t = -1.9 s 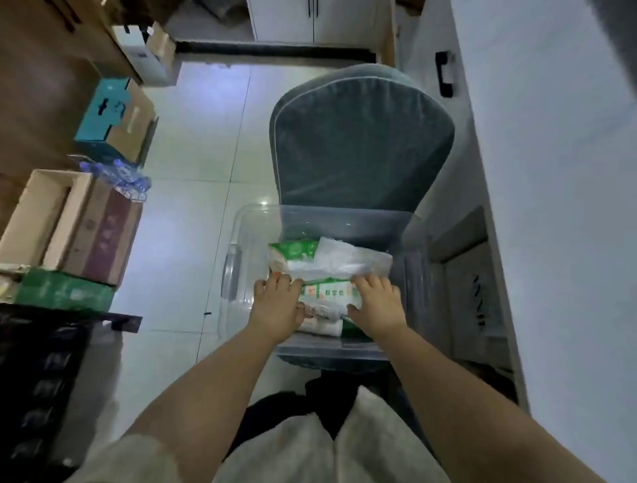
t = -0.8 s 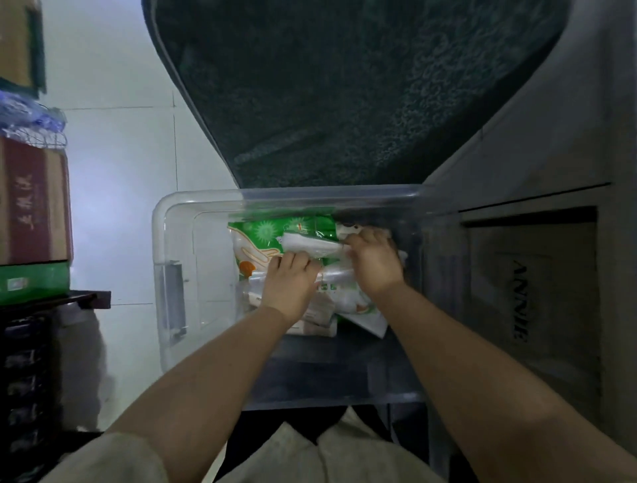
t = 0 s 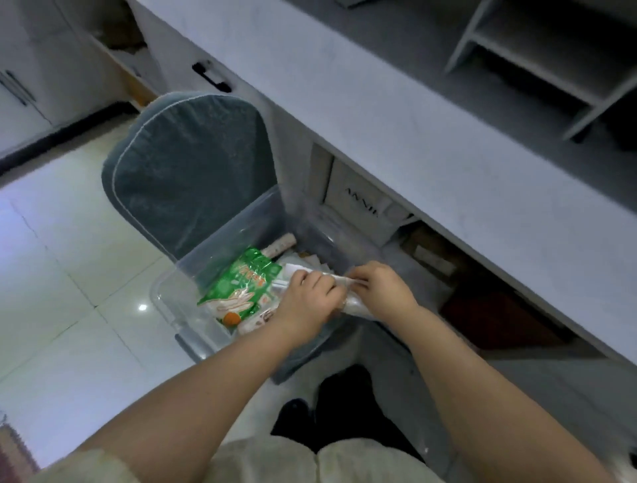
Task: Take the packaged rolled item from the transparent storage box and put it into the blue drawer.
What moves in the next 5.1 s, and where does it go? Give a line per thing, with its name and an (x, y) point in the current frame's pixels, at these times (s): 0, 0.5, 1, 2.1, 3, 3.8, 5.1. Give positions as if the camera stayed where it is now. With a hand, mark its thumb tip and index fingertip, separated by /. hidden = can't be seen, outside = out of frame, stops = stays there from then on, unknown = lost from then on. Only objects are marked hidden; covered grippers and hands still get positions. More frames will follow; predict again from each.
small rolled bundle of white plastic bags: (336, 293) outside outside outside outside outside outside
left hand: (327, 305)/(333, 295) outside outside outside outside outside outside
right hand: (351, 285)/(347, 281) outside outside outside outside outside outside

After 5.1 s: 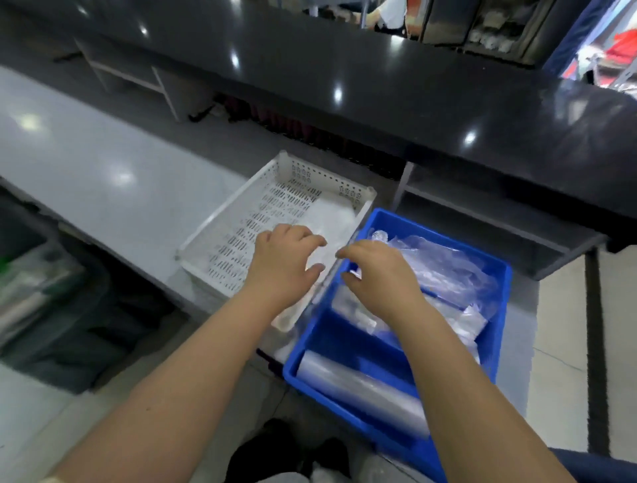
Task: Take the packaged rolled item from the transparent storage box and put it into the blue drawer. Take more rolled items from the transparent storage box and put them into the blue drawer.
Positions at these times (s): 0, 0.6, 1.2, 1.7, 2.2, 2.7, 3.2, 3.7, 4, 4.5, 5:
white roll with brown label: hidden hidden outside outside outside outside outside outside outside outside (149, 310)
white roll with colorful printed label: hidden hidden (15, 316) (15, 316) (15, 316) (0, 323) outside outside outside outside (158, 417)
left hand: (323, 264)/(323, 241) outside outside outside outside outside outside outside outside outside (114, 325)/(136, 280)
right hand: (344, 269)/(335, 251) outside outside outside outside outside outside outside outside outside (123, 452)/(130, 406)

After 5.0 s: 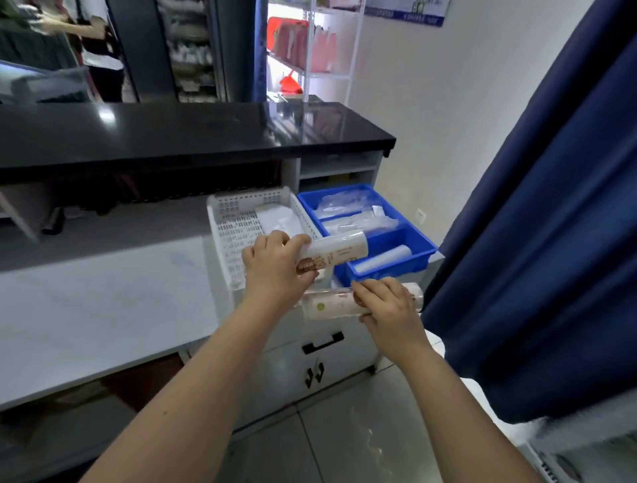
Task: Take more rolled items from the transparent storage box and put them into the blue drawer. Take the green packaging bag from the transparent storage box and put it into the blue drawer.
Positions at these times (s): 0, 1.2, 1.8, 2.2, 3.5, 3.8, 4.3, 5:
white roll with brown label: (318, 253) (360, 208) (356, 225) (347, 221) (379, 264) (379, 264) hidden hidden
white roll with colorful printed label: (360, 301) (378, 242) (380, 245) (380, 239) hidden hidden hidden hidden
plain translucent plastic roll: (382, 260) (382, 260) (382, 260) (384, 253) (371, 250) (365, 255) (365, 255) hidden
left hand: (314, 270)/(307, 238) (365, 217)/(355, 198) (361, 231)/(350, 213) (352, 229)/(340, 211) (356, 248)/(346, 235) (345, 259)/(334, 247) (201, 378)/(175, 368) outside
right hand: (368, 321)/(358, 287) (384, 245)/(371, 235) (386, 264)/(373, 255) (394, 253)/(386, 243) (395, 246)/(381, 233) (374, 243)/(361, 229) (225, 352)/(198, 346) outside

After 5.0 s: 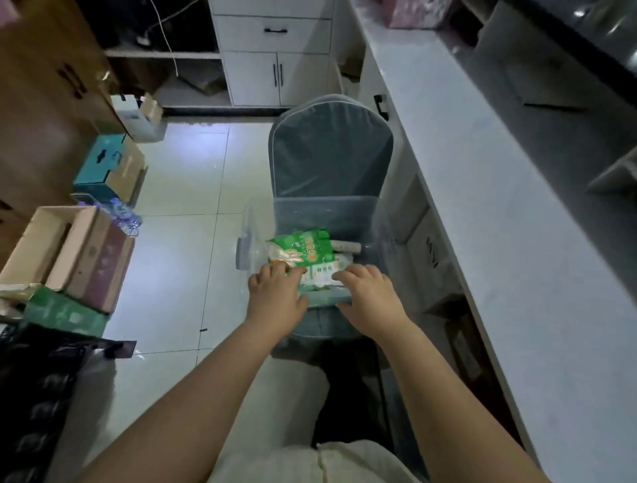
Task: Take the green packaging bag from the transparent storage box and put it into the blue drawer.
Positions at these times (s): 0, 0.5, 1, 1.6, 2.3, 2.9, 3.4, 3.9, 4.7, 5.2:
green disposable glove packs: (301, 248) (301, 248) (303, 247) (312, 267) (323, 273) (322, 247) (331, 196) (426, 246) hidden hidden
left hand: (303, 293)/(302, 266) (304, 248)/(301, 231) (295, 247)/(298, 231) (310, 256)/(312, 253) (326, 273)/(321, 257) (322, 252)/(323, 242) (323, 199)/(330, 185) (413, 247)/(438, 235) unknown
right hand: (339, 302)/(334, 272) (338, 248)/(329, 230) (335, 250)/(332, 240) (343, 246)/(338, 237) (344, 253)/(338, 246) (349, 239)/(343, 230) (362, 211)/(360, 200) (433, 325)/(450, 303) unknown

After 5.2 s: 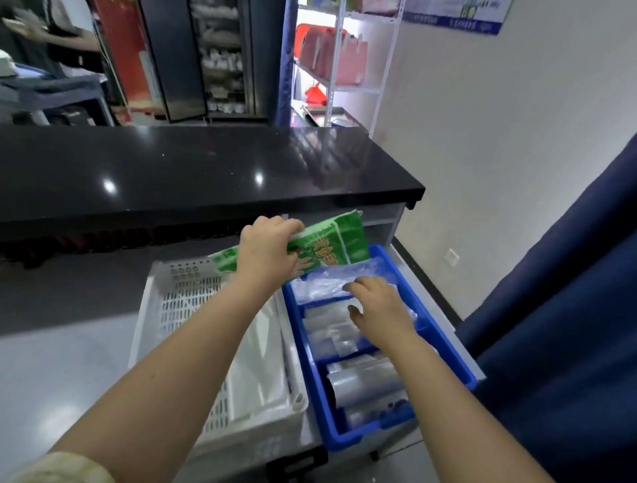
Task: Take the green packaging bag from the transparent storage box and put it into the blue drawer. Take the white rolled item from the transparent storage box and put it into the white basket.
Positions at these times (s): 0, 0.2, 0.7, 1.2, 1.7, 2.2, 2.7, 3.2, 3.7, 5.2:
green disposable glove packs: (304, 249) (315, 237) (332, 225) (324, 224) (353, 245) (335, 252) stops
crumpled clear plastic gloves: (336, 281) (336, 281) (329, 284) (332, 282) (369, 280) (354, 279) (332, 288) (337, 291) (359, 279) (359, 279)
left hand: (292, 250)/(298, 227) (312, 233)/(320, 215) (335, 218)/(338, 199) (329, 214)/(328, 197) (360, 242)/(359, 224) (345, 246)/(341, 220) (341, 288)/(335, 282) (340, 279)/(333, 275) (261, 308)/(247, 293) unknown
right hand: (354, 308)/(346, 290) (360, 291)/(351, 275) (340, 286)/(327, 274) (346, 277)/(327, 273) (393, 282)/(383, 276) (378, 275)/(374, 271) (357, 283)/(349, 275) (369, 274)/(357, 275) (285, 296)/(266, 289) outside

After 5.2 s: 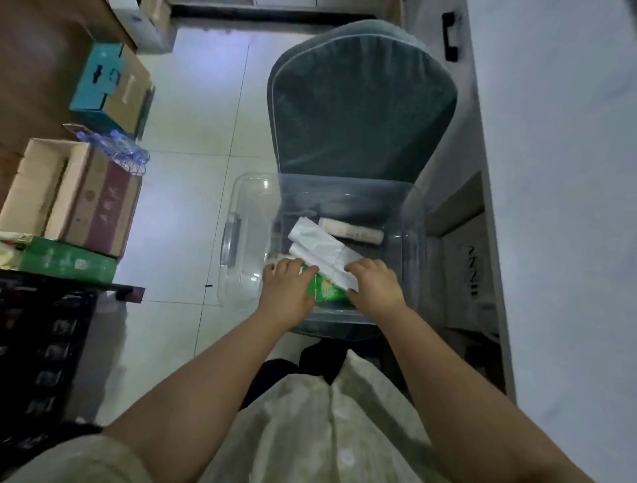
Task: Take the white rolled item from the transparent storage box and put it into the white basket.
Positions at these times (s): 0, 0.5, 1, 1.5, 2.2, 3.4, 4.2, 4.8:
large banded bundle of white plastic bags: (326, 253) (326, 253) (338, 252) (327, 230) (385, 303) hidden outside hidden
left hand: (311, 294)/(314, 265) (318, 277)/(332, 255) (326, 263)/(337, 252) (327, 237)/(333, 226) (378, 293)/(411, 285) unknown
right hand: (350, 289)/(347, 266) (350, 275)/(350, 261) (359, 252)/(361, 241) (368, 242)/(369, 227) (400, 420)/(419, 400) unknown

